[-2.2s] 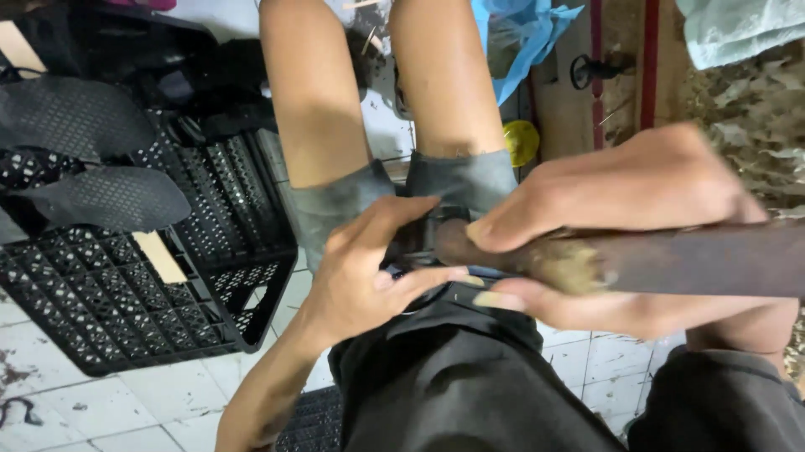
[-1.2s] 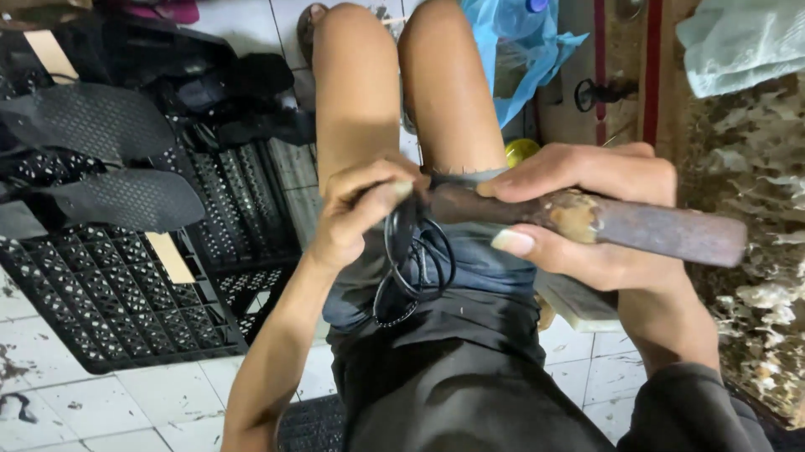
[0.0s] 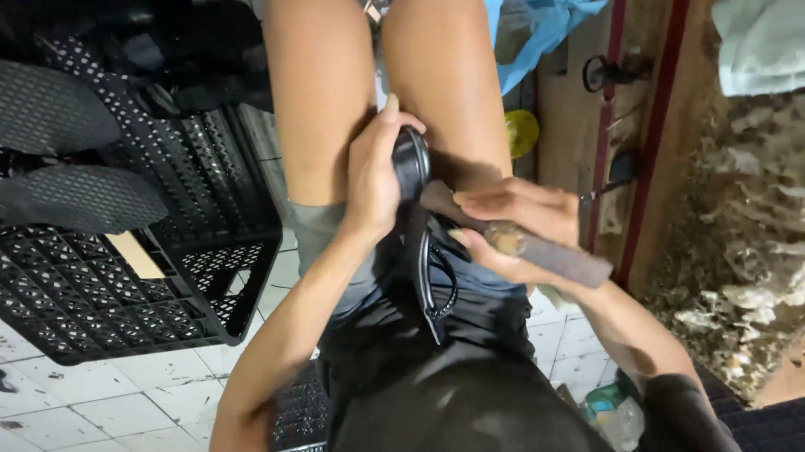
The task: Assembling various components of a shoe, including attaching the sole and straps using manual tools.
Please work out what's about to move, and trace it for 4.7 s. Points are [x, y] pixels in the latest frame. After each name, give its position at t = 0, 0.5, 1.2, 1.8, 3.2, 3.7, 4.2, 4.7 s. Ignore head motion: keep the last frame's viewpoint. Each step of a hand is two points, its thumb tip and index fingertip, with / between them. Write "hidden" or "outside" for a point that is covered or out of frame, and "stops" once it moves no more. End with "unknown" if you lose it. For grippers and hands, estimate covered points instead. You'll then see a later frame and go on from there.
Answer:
rusty cobbler's hammer with dark handle: [508, 239] [524, 269] [519, 266] [519, 274] [537, 279] [509, 283] [518, 294] [515, 307]
left hand: [404, 119]/[425, 127] [422, 236]/[406, 130] [415, 233]/[401, 128] [414, 246]/[398, 126] [420, 267]/[390, 138] [423, 276]/[399, 168] [430, 307]/[411, 195] [429, 305]/[410, 198]
right hand: [464, 231]/[465, 209] [476, 255]/[480, 240] [476, 252]/[479, 238] [476, 265]/[477, 251] [486, 269]/[498, 254] [462, 279]/[467, 264] [468, 300]/[471, 280] [465, 316]/[469, 299]

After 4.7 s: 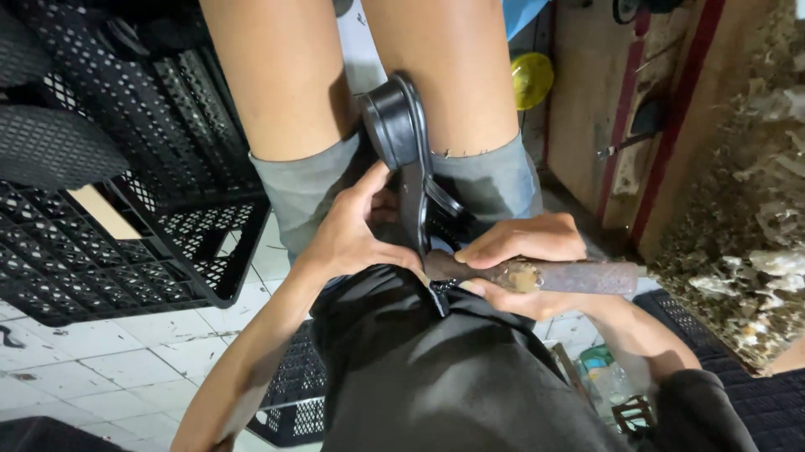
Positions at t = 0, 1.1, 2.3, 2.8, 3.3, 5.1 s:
black strappy heeled sandal: [413, 195] [309, 75] [440, 351] [394, 198] [388, 172] [393, 257]
rusty cobbler's hammer with dark handle: [526, 276] hidden hidden hidden outside hidden
left hand: [426, 272]/[406, 150] [388, 168]/[307, 18] [395, 436]/[399, 394] [390, 132]/[366, 55] [391, 148]/[360, 50] [402, 258]/[396, 198]
right hand: [466, 286]/[472, 267] outside [479, 373]/[462, 344] [437, 79]/[468, 63] outside unknown

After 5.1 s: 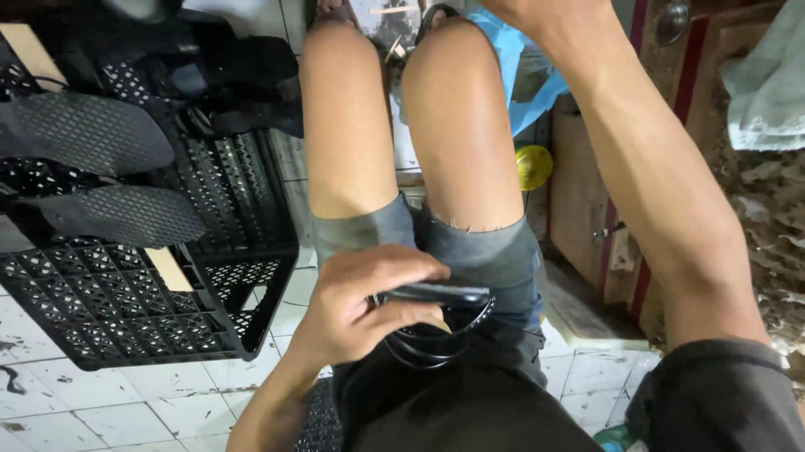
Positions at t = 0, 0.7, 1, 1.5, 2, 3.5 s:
black strappy heeled sandal: [434, 314] [471, 391] [449, 322] [459, 301] [402, 240] [420, 224]
left hand: [440, 315]/[438, 273] [464, 379]/[480, 348] [430, 298]/[433, 281] [409, 327]/[435, 278] [430, 278]/[424, 261] [433, 254]/[420, 237]

